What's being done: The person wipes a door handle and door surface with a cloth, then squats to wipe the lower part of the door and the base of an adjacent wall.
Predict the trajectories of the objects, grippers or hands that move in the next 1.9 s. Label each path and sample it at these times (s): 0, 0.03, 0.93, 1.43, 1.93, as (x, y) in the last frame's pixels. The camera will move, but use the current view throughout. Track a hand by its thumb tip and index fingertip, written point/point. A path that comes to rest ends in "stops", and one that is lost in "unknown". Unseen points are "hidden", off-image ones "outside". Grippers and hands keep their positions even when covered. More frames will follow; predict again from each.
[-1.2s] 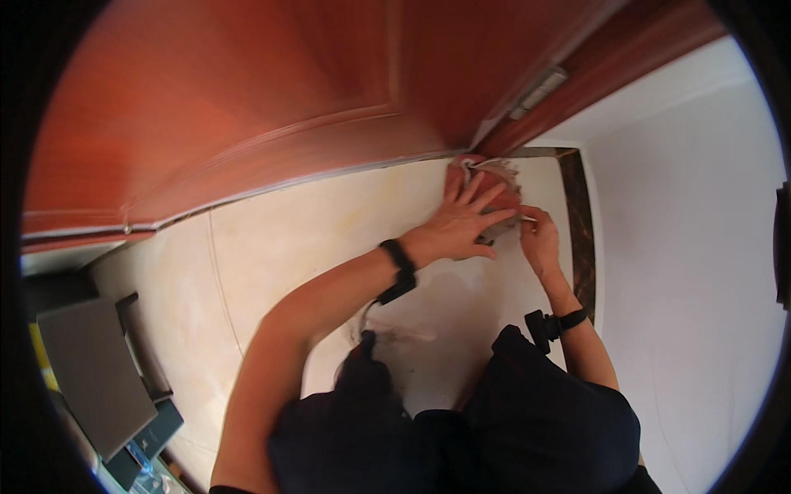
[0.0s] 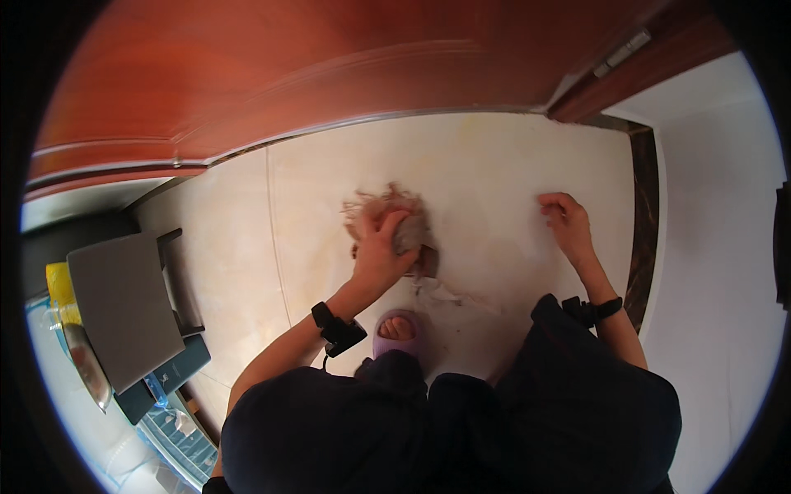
frayed pink and grey cloth: (395, 228) (406, 229) (437, 210) (463, 292) (518, 403)
crumpled white wipe: (450, 295) (450, 295) (450, 295) (476, 343) (493, 476)
left hand: (407, 248)/(399, 211) (417, 249)/(411, 209) (436, 230)/(444, 191) (466, 323)/(462, 286) (526, 417)/(519, 377)
right hand: (551, 206)/(541, 201) (549, 207)/(538, 203) (555, 274)/(568, 259) (603, 343)/(604, 337) (661, 447)/(658, 434)

